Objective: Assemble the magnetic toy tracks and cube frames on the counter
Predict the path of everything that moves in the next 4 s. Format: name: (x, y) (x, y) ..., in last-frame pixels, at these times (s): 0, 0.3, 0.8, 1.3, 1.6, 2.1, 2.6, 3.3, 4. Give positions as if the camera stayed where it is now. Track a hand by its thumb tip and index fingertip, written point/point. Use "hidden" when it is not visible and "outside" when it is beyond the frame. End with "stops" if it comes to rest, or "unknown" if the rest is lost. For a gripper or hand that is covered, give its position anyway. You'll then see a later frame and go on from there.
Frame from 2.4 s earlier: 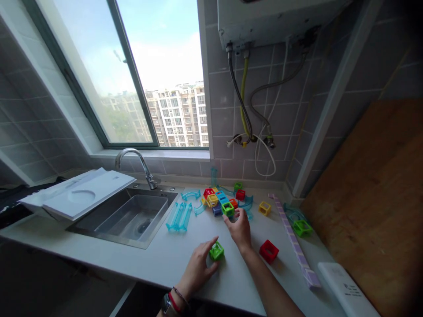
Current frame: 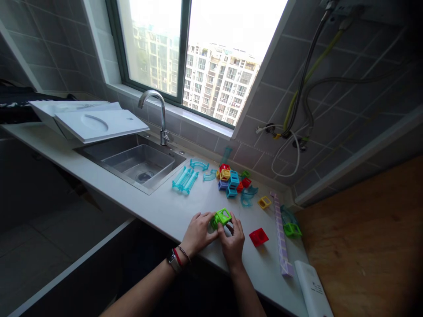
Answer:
green cube frame: (215, 221) (213, 222) (215, 224) (217, 229) (215, 227) (208, 214) stops
left hand: (218, 229)/(219, 216) (218, 228)/(218, 217) (217, 227)/(218, 213) (216, 229)/(218, 212) (212, 228)/(215, 210) (212, 222)/(206, 210) (208, 218)/(208, 213) (206, 217)/(206, 212) (200, 217)/(200, 205)
right hand: (221, 224)/(230, 211) (219, 226)/(227, 212) (222, 229)/(225, 211) (229, 225)/(225, 216) (229, 226)/(228, 218) (224, 225)/(232, 221) (216, 227)/(221, 220) (214, 228)/(220, 221) (217, 226)/(222, 218)

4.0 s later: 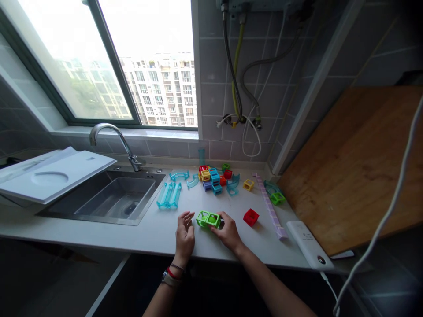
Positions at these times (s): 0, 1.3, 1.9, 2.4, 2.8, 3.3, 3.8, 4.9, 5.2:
green cube frame: (203, 219) (210, 205) (208, 204) (208, 207) (212, 201) (213, 202) (205, 209) stops
green cube frame: (213, 221) (216, 203) (217, 203) (218, 208) (220, 210) (219, 211) (212, 217) stops
green cube frame: (225, 167) hidden (228, 159) (181, 226) (199, 214) (194, 214) (196, 216) stops
left hand: (193, 225)/(190, 214) (235, 166)/(229, 163) (227, 158)/(228, 152) (183, 225)/(179, 219) (198, 215)/(196, 207) (194, 211)/(194, 208) (194, 213)/(193, 208) (197, 214)/(196, 209) (198, 214)/(197, 208)
right hand: (211, 226)/(213, 217) (223, 211)/(219, 210) (220, 205)/(219, 198) (212, 211)/(213, 203) (222, 202)/(216, 202) (222, 202)/(215, 202) (214, 211)/(208, 204) stops

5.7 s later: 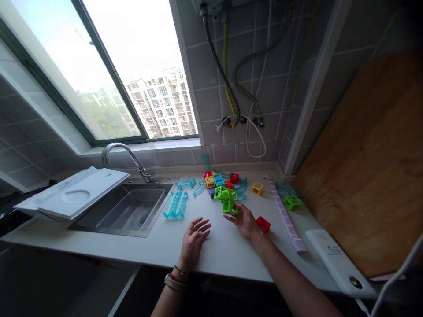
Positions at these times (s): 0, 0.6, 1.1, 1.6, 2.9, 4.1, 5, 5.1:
green cube frame: (229, 195) (258, 162) (238, 192) (214, 217) (191, 203) stops
green cube frame: (230, 208) (255, 172) (249, 197) (223, 220) (199, 205) stops
green cube frame: (220, 194) (248, 160) (232, 200) (212, 228) (188, 212) stops
multicolored cube frame assembly: (211, 183) (211, 183) (211, 183) (211, 183) (211, 183) (222, 178) (244, 193) (247, 195)
curved translucent blue track: (199, 188) (199, 188) (199, 188) (199, 188) (199, 188) (199, 188) (199, 188) (216, 189)
blue cube frame: (223, 194) (223, 194) (223, 194) (223, 194) hidden (229, 195) (261, 204) (265, 205)
left hand: (203, 232)/(202, 220) (206, 233)/(209, 227) (209, 233)/(213, 229) (211, 235)/(211, 224) (187, 244)/(193, 240) (187, 244)/(192, 241) (230, 196)/(227, 180) (230, 194)/(232, 187)
right hand: (237, 203)/(234, 203) (252, 168)/(260, 165) (242, 189)/(241, 193) (215, 212)/(219, 219) (201, 205)/(201, 193) (218, 182)/(216, 163) (246, 199)/(231, 181) (249, 200)/(232, 183)

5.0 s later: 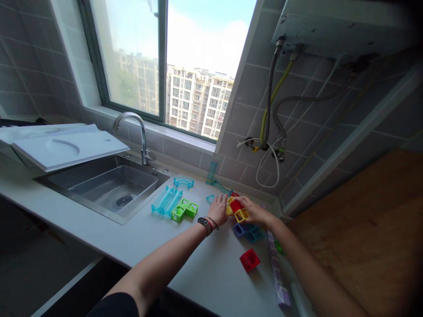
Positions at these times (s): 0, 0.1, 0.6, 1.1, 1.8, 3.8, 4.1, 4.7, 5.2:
curved translucent blue track: (211, 199) (214, 200) (220, 200) (203, 222) (210, 186) hidden hidden hidden hidden
left hand: (226, 214)/(229, 197) (226, 212)/(230, 205) (221, 205)/(223, 196) (199, 234)/(202, 223) (229, 268)/(236, 264) (234, 276)/(239, 274) (230, 254)/(235, 255) (230, 249)/(233, 247) (231, 252)/(234, 249)
right hand: (242, 223)/(234, 199) (245, 226)/(234, 202) (243, 230)/(236, 199) (213, 219)/(204, 224) (209, 191)/(212, 186) (183, 177)/(187, 169) (186, 192)/(189, 185) (233, 268)/(231, 264) (236, 271)/(231, 271)

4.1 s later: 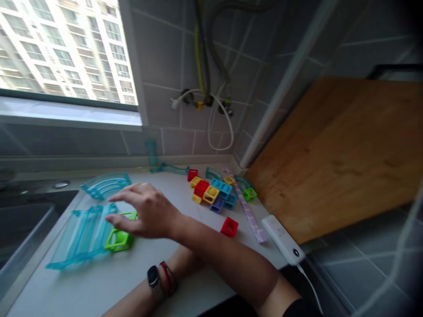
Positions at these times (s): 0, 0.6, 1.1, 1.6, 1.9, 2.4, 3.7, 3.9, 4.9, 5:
multicolored cube frame assembly: (210, 194) (210, 194) (210, 194) (215, 197) (214, 196) (208, 204) (210, 206) (210, 206) (205, 199) (203, 199)
left hand: (213, 242)/(217, 238) (210, 236)/(212, 230) (213, 238)/(214, 232) (209, 204)/(217, 185) (207, 201)/(216, 185) (200, 212)/(208, 193) (244, 220)/(245, 201) (248, 236)/(245, 213) (214, 204)/(202, 185) (211, 202)/(202, 187)
right hand: (109, 216)/(112, 200) (222, 257)/(218, 254) (226, 258)/(221, 261) (226, 259)/(220, 262) (226, 258)/(221, 262) (227, 261)/(221, 262) (246, 206)/(243, 196) (248, 209)/(244, 200) (223, 199)/(226, 182) (219, 199)/(220, 178)

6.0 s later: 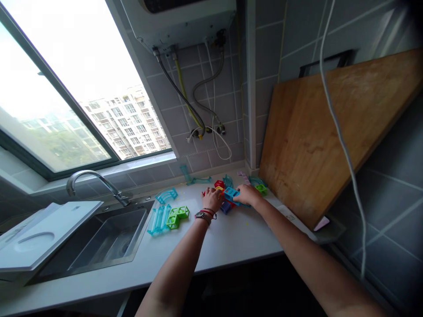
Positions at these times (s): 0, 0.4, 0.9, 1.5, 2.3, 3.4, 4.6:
blue cube frame: (229, 192) (229, 199) (221, 235) (216, 231) (213, 233) (200, 242) (201, 241)
blue cube frame: (233, 195) (235, 202) (229, 233) (244, 228) (242, 236) (229, 238) (212, 238)
blue cube frame: (237, 202) (242, 206) (237, 234) (254, 236) (255, 240) (239, 241) (245, 231)
left hand: (223, 196)/(223, 193) (220, 200)/(225, 189) (228, 242)/(227, 227) (213, 236)/(214, 220) (242, 243)/(241, 237) (198, 252)/(198, 232) (201, 249)/(199, 235)
right hand: (235, 200)/(237, 196) (236, 211)/(236, 202) (234, 240)/(226, 227) (248, 219)/(249, 221) (248, 238)/(248, 231) (240, 245)/(226, 236) (210, 247)/(203, 236)

